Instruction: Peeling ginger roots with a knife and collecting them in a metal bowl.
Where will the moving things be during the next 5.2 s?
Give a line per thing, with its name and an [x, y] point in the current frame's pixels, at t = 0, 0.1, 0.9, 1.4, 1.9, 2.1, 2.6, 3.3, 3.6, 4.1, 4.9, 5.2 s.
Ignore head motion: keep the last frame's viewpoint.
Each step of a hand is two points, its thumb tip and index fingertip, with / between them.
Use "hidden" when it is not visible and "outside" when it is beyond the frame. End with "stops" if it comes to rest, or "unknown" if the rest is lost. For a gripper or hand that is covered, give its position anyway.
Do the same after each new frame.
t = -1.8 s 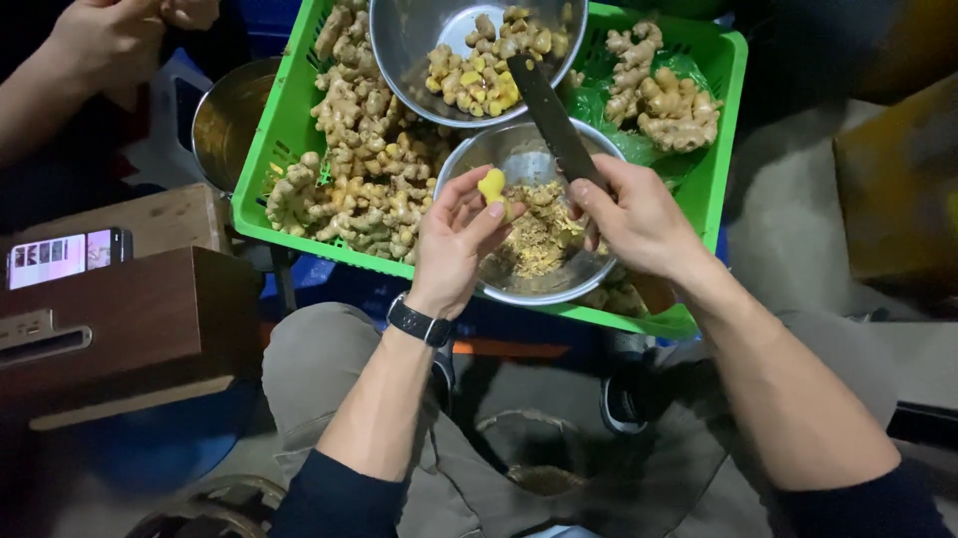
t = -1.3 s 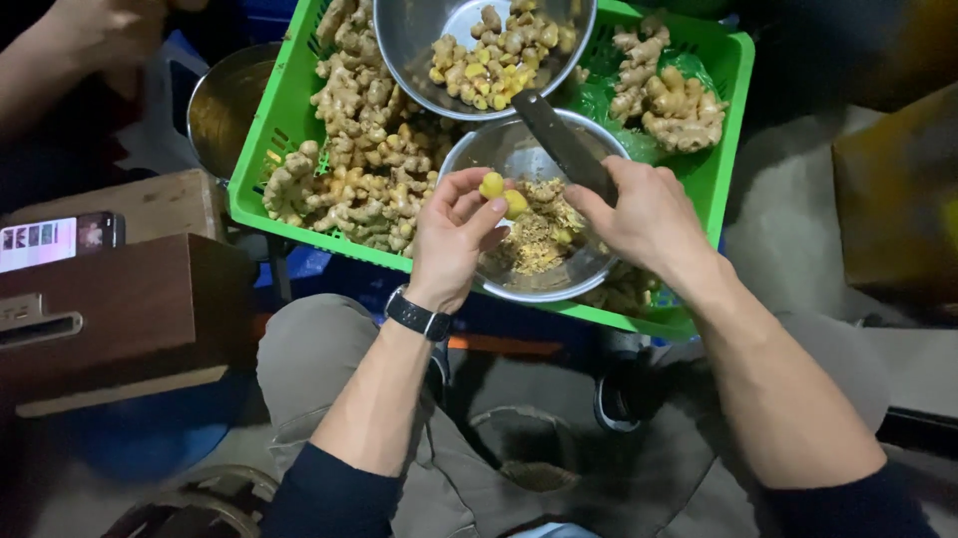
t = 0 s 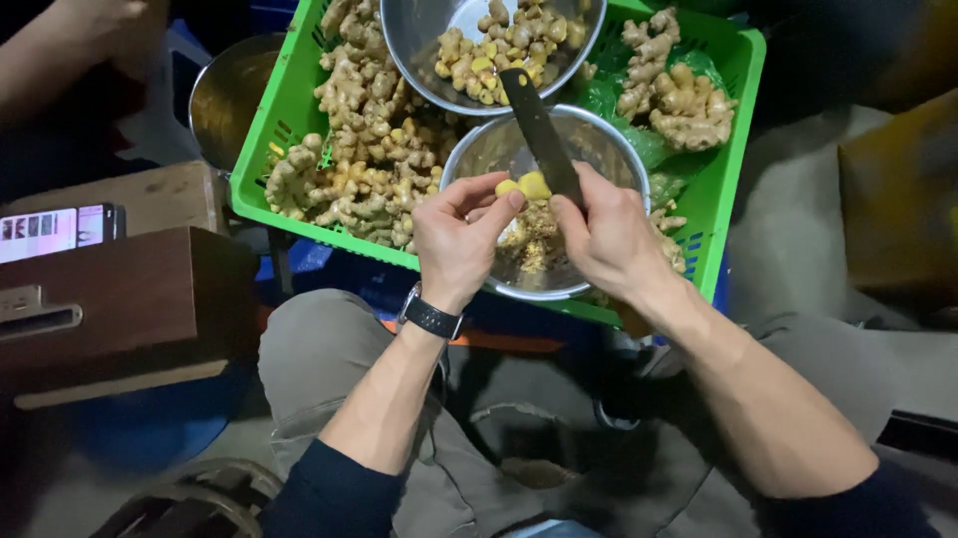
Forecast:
large knife with wooden handle: [570, 197] [564, 210] [561, 215] [565, 207] [589, 191] [585, 199] [579, 210] [575, 207] [583, 203] [604, 199] [601, 219] [614, 218]
peeled yellow ginger piece: [522, 188] [515, 191] [521, 200] [518, 193] [517, 182] [520, 184] [534, 191] [538, 195] [537, 192] [541, 185] [544, 192] [554, 196]
left hand: [519, 194]/[502, 171] [524, 197]/[505, 171] [524, 205]/[514, 179] [514, 196]/[500, 174] [516, 200]/[506, 176] [516, 203]/[509, 179] [516, 212]/[525, 202] [521, 215]/[527, 206] [524, 212]/[524, 196] [523, 210]/[530, 206] [536, 217]/[543, 223] [550, 225]/[553, 230]
right hand: [557, 204]/[550, 182] [544, 212]/[536, 180] [539, 215]/[542, 212] [546, 209]/[543, 218] [576, 191]/[567, 183] [562, 201]/[552, 197] [555, 212]/[554, 188] [550, 220]/[541, 186] [556, 219]/[549, 190] [571, 202]/[575, 138] [572, 223]/[568, 178] [579, 227]/[584, 169]

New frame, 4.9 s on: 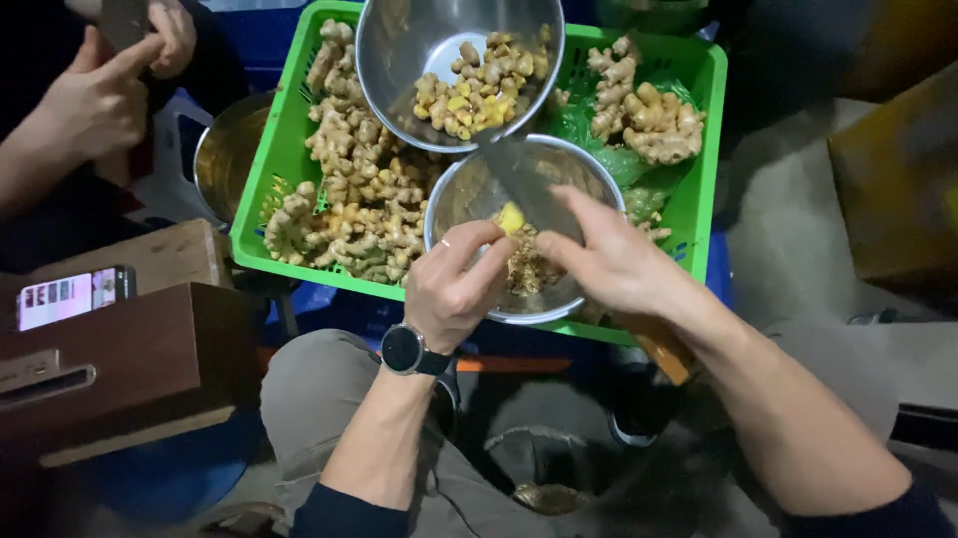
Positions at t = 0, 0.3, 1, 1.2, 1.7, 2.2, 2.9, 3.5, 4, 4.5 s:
large knife with wooden handle: [570, 239] [585, 236] [576, 222] [563, 214] [552, 227] [552, 241] [552, 248] [596, 224] [590, 231] [584, 239]
peeled yellow ginger piece: [509, 220] [516, 224] [517, 230] [510, 229] [497, 223] [502, 232] [498, 232] [417, 106] outside hidden
left hand: [503, 244]/[512, 248] [515, 251]/[520, 255] [510, 253]/[500, 225] [515, 251]/[492, 220] [496, 240]/[485, 220] [506, 246]/[499, 233] [504, 245]/[495, 224] [417, 109]/[397, 95] outside outside
right hand: [542, 245]/[536, 203] [551, 249]/[552, 192] [527, 237]/[538, 224] [520, 240]/[531, 215] [529, 235]/[524, 219] [527, 246]/[515, 222] [523, 241]/[517, 230] [560, 224]/[564, 201] unknown

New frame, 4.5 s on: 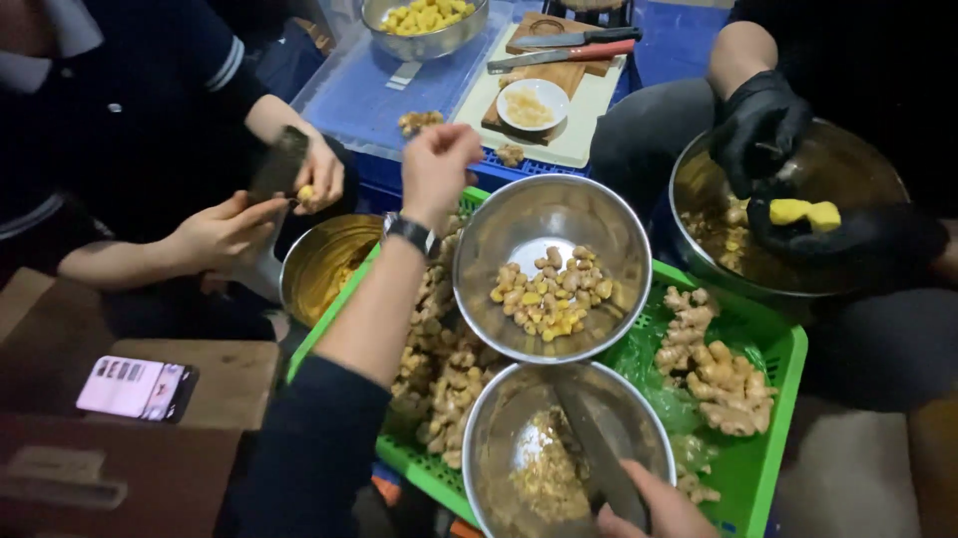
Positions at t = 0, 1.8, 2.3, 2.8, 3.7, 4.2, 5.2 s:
large knife with wooden handle: [620, 496] hidden hidden hidden [545, 451] [555, 458] [690, 525]
steel bowl of peeled yellow ginger: [425, 13] [435, 39] [435, 39] [364, 31] hidden hidden hidden
left hand: [475, 138]/[474, 132] [472, 81]/[465, 57] [485, 99]/[468, 61] [506, 14]/[477, 11] [537, 444]/[534, 450] [549, 453]/[542, 456] [560, 448]/[550, 444]

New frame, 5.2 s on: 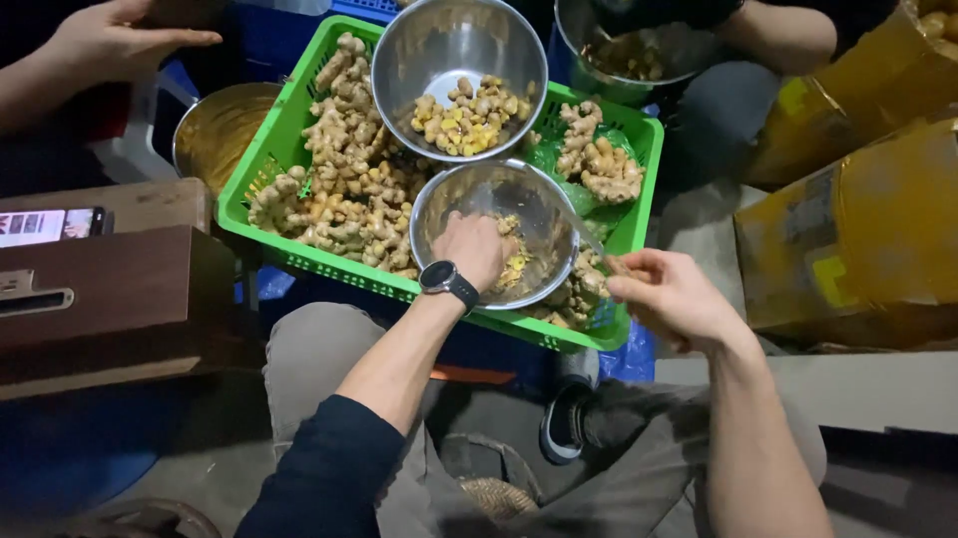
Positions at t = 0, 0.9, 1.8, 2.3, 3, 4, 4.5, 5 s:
large knife with wooden handle: [602, 254] [618, 270] [575, 250] [580, 256] [567, 256] [567, 256] [567, 256] [559, 257]
left hand: [497, 241]/[488, 245] [484, 180]/[453, 201] [501, 224]/[469, 244] [498, 246]/[488, 237] [480, 247]/[484, 216] [369, 201]/[359, 199] [407, 235]/[427, 207] [422, 224]/[417, 221]
right hand: [611, 281]/[611, 274] [624, 291]/[600, 314] [559, 261]/[571, 248] [518, 248]/[523, 237] [523, 260]/[513, 234] [524, 245]/[521, 169] [527, 232]/[530, 188] [539, 244]/[567, 196]

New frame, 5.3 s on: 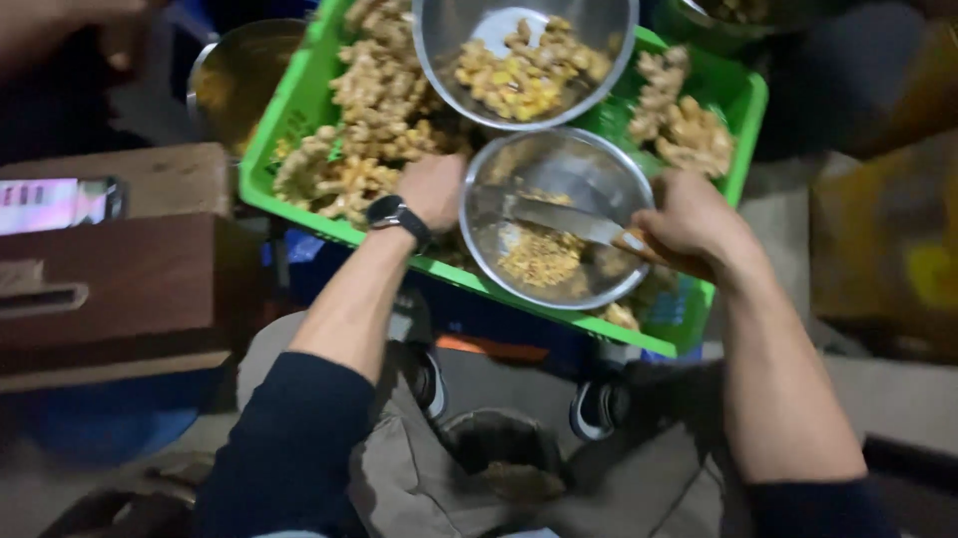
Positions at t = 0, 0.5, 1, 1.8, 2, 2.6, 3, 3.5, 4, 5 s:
large knife with wooden handle: [617, 236] [612, 224] [606, 226] [642, 238] [642, 238] [642, 238] [642, 238] [642, 238] [646, 245] [658, 216]
steel bowl of ginger peelings: [558, 218] [558, 218] [558, 218] [558, 218] [558, 218] [558, 218] [558, 218] [564, 221] [599, 230] [587, 227]
knobbly unpeeled ginger root: hidden [400, 154] [431, 113] [543, 152] [536, 155] [537, 173] [492, 173] [487, 176] [527, 189] [462, 181]
small ginger knob: hidden hidden hidden hidden hidden hidden [613, 150] [600, 234] [636, 257] [629, 230]
left hand: [468, 185]/[462, 190] [370, 147]/[399, 130] [403, 106]/[410, 76] [562, 163]/[526, 99] [555, 167]/[534, 94] [542, 188]/[554, 126] [507, 207]/[512, 146] [496, 208]/[491, 144] [539, 225]/[525, 153] [470, 185]/[477, 185]
right hand: [628, 222]/[640, 211] [636, 217]/[640, 195] [623, 199]/[654, 174] [568, 158]/[584, 115] [563, 157]/[564, 136] [597, 154]/[575, 156] [599, 161]/[600, 134] [591, 250]/[604, 238] [633, 264]/[632, 262] [620, 234]/[628, 239]

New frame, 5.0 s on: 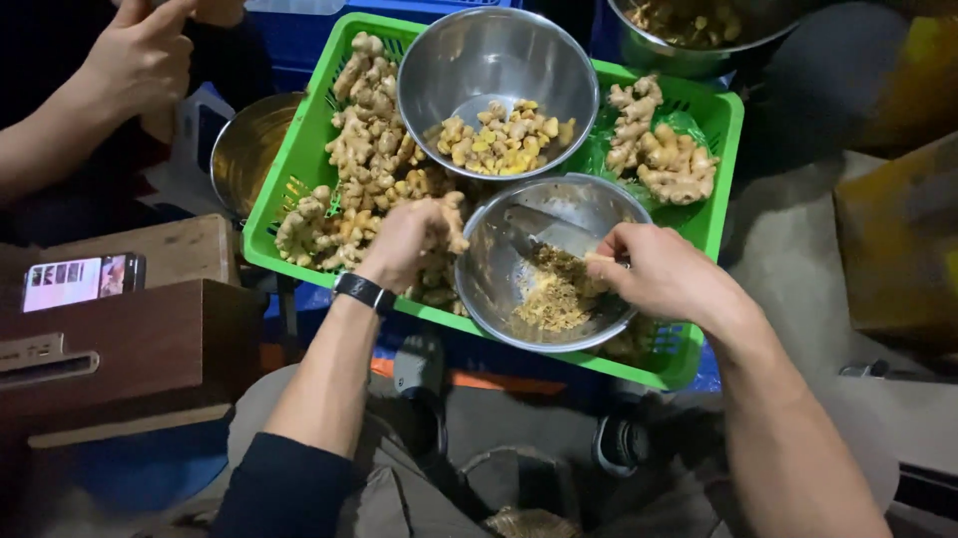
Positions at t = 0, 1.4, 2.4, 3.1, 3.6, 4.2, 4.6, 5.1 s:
large knife with wooden handle: [606, 251] [615, 241] [602, 236] [580, 244] [504, 267] [518, 276] [559, 273] [565, 245]
steel bowl of ginger peelings: [555, 263] [568, 271] [539, 259] [534, 252] stops
steel bowl of small ginger chunks: [497, 93] [461, 84] [467, 91] stops
knobbly unpeeled ginger root: [448, 224] [445, 269] hidden hidden hidden hidden hidden hidden
small ginger knob: [597, 263] [619, 251] [598, 247] [518, 263] [492, 262] [512, 254] [526, 249] [518, 240]
left hand: [448, 229]/[456, 228] [430, 149]/[424, 146] [465, 229]/[446, 207] [506, 240]/[507, 243] [497, 230]/[506, 224] [517, 261]/[508, 228] [527, 262]/[517, 223] [515, 253]/[512, 219]
right hand: [587, 268]/[599, 271] [615, 265]/[620, 261] [589, 264]/[597, 249] [573, 266]/[575, 193] [521, 276]/[511, 225] [519, 283]/[514, 230] [560, 244]/[549, 214] [557, 247]/[546, 240]

